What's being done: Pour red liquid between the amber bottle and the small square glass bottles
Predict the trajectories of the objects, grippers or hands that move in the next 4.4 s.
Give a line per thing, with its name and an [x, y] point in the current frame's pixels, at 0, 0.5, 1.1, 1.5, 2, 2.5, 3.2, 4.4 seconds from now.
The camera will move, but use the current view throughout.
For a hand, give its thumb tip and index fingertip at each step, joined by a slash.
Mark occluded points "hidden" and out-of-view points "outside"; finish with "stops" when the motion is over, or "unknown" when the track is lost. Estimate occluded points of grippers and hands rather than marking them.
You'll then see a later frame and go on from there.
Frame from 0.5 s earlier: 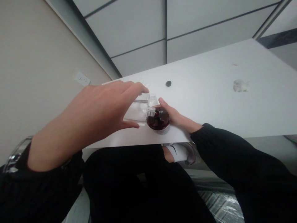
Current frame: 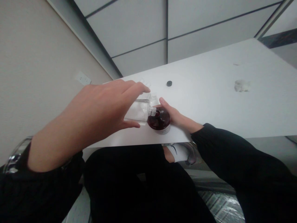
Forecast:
left hand: [139, 117]/[143, 94] [143, 114]/[142, 92] [140, 114]/[144, 93] [148, 116]/[146, 94] [137, 114]/[145, 93] [147, 116]/[148, 95] [141, 115]/[150, 94] [135, 117]/[148, 95]

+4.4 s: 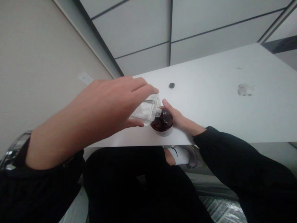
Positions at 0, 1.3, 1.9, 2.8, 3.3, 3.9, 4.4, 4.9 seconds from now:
small square clear glass bottle: [143, 110] [144, 109] [145, 110] [146, 109] [147, 110] [149, 110] [150, 110] [151, 110]
left hand: [139, 117]/[152, 95] [146, 118]/[159, 96] [141, 114]/[155, 97] [145, 117]/[155, 100] [140, 116]/[156, 98] [146, 114]/[156, 99] [150, 112]/[162, 97] [152, 113]/[159, 97]
right hand: [163, 97]/[150, 114] [162, 97]/[149, 111] [161, 97]/[147, 112] [162, 97]/[148, 110] [163, 97]/[148, 109] [163, 97]/[148, 108] [161, 97]/[148, 108] [161, 97]/[147, 106]

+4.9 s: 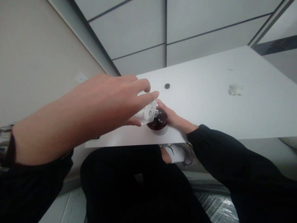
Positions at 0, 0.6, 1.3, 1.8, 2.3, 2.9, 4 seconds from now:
small square clear glass bottle: [144, 110] [146, 111] [149, 112] [151, 112] [154, 112] stops
left hand: [145, 113]/[152, 98] [142, 113]/[152, 99] [152, 115]/[150, 100] [155, 116]/[149, 106] [160, 112]/[148, 109] [161, 112]/[148, 109] [147, 112]/[145, 108]

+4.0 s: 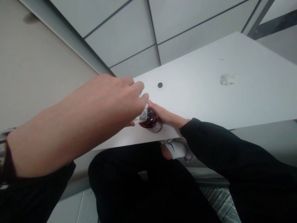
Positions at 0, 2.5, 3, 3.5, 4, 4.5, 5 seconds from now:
left hand: [133, 113]/[133, 109] [128, 109]/[135, 108] [134, 106]/[136, 105] [131, 108]/[135, 105] [131, 112]/[136, 106] [130, 113]/[134, 105] unknown

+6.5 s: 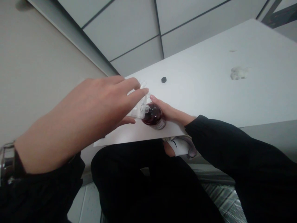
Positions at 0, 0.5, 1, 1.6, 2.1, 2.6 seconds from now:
small square clear glass bottle: [136, 107] [132, 108] [131, 108] [131, 109] [135, 108] [142, 111]
left hand: [141, 112]/[142, 96] [133, 114]/[141, 94] [135, 111]/[141, 93] [132, 115]/[140, 93] [129, 110]/[139, 97] [131, 102]/[139, 102]

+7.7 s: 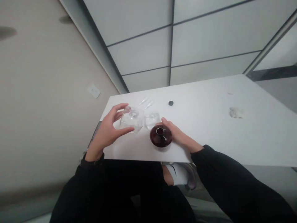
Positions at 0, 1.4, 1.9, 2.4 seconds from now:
left hand: [136, 128]/[129, 107] [133, 122]/[125, 110] [137, 136]/[131, 119] [166, 152]/[158, 128]

